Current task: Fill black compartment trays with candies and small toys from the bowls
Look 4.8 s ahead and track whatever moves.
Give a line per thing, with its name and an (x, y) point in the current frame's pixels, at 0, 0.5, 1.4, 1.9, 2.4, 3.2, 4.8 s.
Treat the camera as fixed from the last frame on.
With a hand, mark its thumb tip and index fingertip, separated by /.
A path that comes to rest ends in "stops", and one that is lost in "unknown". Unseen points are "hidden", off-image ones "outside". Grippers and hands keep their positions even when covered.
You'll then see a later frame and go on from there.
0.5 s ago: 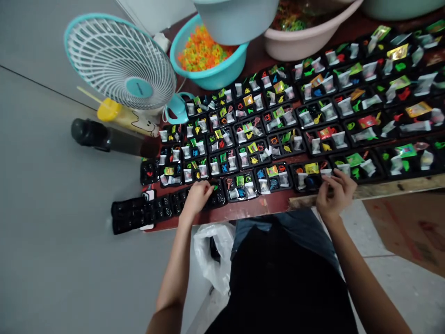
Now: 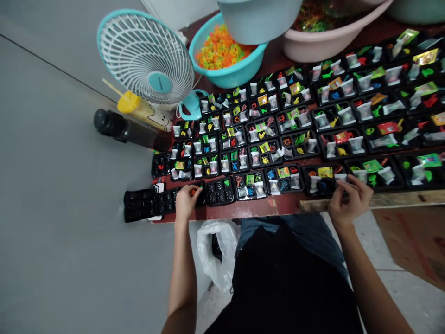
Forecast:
left hand: (200, 188)/(199, 190) (174, 195)/(172, 192) unknown
right hand: (337, 189)/(336, 182) (338, 190)/(336, 184) (317, 26)/(314, 32) unknown

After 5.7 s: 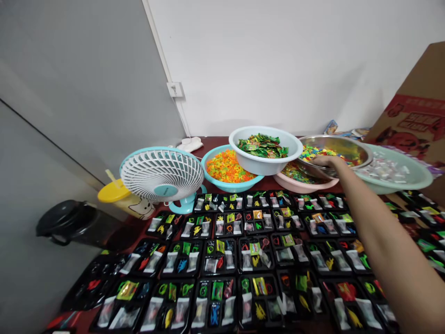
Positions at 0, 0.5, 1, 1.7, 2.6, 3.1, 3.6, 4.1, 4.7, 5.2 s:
right hand: (311, 153)/(313, 162) (337, 136)/(330, 139) unknown

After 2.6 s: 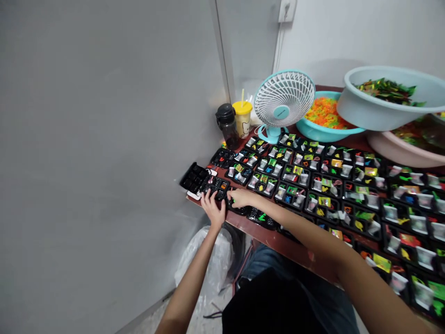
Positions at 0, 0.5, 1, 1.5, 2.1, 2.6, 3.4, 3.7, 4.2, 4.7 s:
green candy packet: hidden hidden hidden hidden hidden hidden (290, 224) (280, 222) (268, 200) (271, 203)
yellow candy packet: hidden hidden hidden hidden hidden hidden (289, 234) (285, 246) (298, 249) (285, 239)
left hand: (223, 200)/(217, 192) (220, 199)/(213, 191) (222, 197)/(208, 188) (223, 196)/(217, 188) unknown
right hand: (233, 205)/(230, 200) (224, 181)/(225, 181) (229, 174)/(223, 172) (424, 148)/(413, 143) (363, 103)/(363, 102) (375, 89)/(376, 88) (296, 216)/(295, 219) (291, 237)/(290, 239) (309, 245)/(307, 247) (298, 237)/(297, 237)

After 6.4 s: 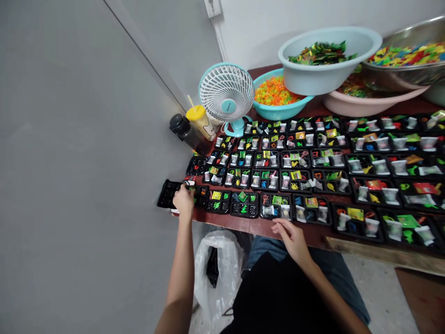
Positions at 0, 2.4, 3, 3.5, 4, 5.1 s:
bunch of white wrapped candies: hidden hidden outside (290, 225) (279, 252) (271, 244)

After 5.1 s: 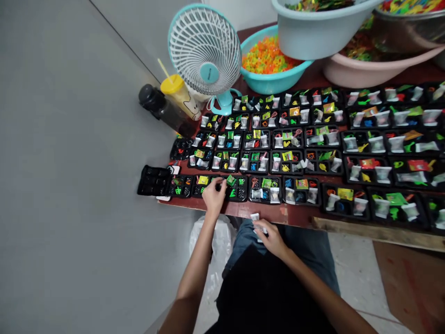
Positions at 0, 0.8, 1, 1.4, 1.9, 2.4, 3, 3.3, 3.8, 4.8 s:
bunch of white wrapped candies: (258, 226) (258, 226) (258, 227) (259, 227) (259, 227) (259, 226) (259, 226) (260, 226) (260, 226) (263, 243)
white wrapped candy: hidden hidden hidden (242, 181) (241, 180) (241, 186) (240, 193) stops
left hand: (225, 181)/(223, 179) (227, 178)/(228, 176) (252, 185)/(254, 178) (240, 192)/(241, 180) (241, 187)/(246, 171) (240, 187)/(244, 183) (227, 198)/(227, 185) (222, 200)/(225, 195) (225, 193)/(225, 189) (258, 235)/(258, 230)
right hand: (257, 231)/(252, 224) (256, 230)/(252, 223) (257, 231)/(252, 224) (257, 231)/(252, 223) (258, 231)/(252, 223) (258, 231)/(253, 223) (258, 231)/(253, 223) (258, 231)/(253, 223) (258, 231)/(253, 223) (258, 241)/(258, 234)

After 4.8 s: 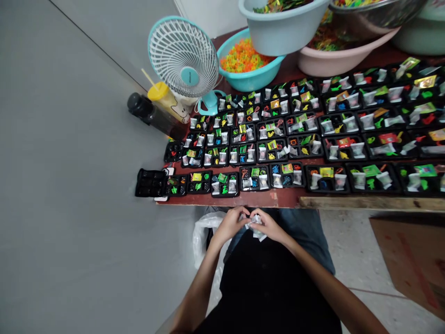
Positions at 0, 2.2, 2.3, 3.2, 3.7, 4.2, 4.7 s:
bunch of white wrapped candies: (257, 226) hidden (277, 240) (263, 235) (248, 233) (260, 224) (254, 225)

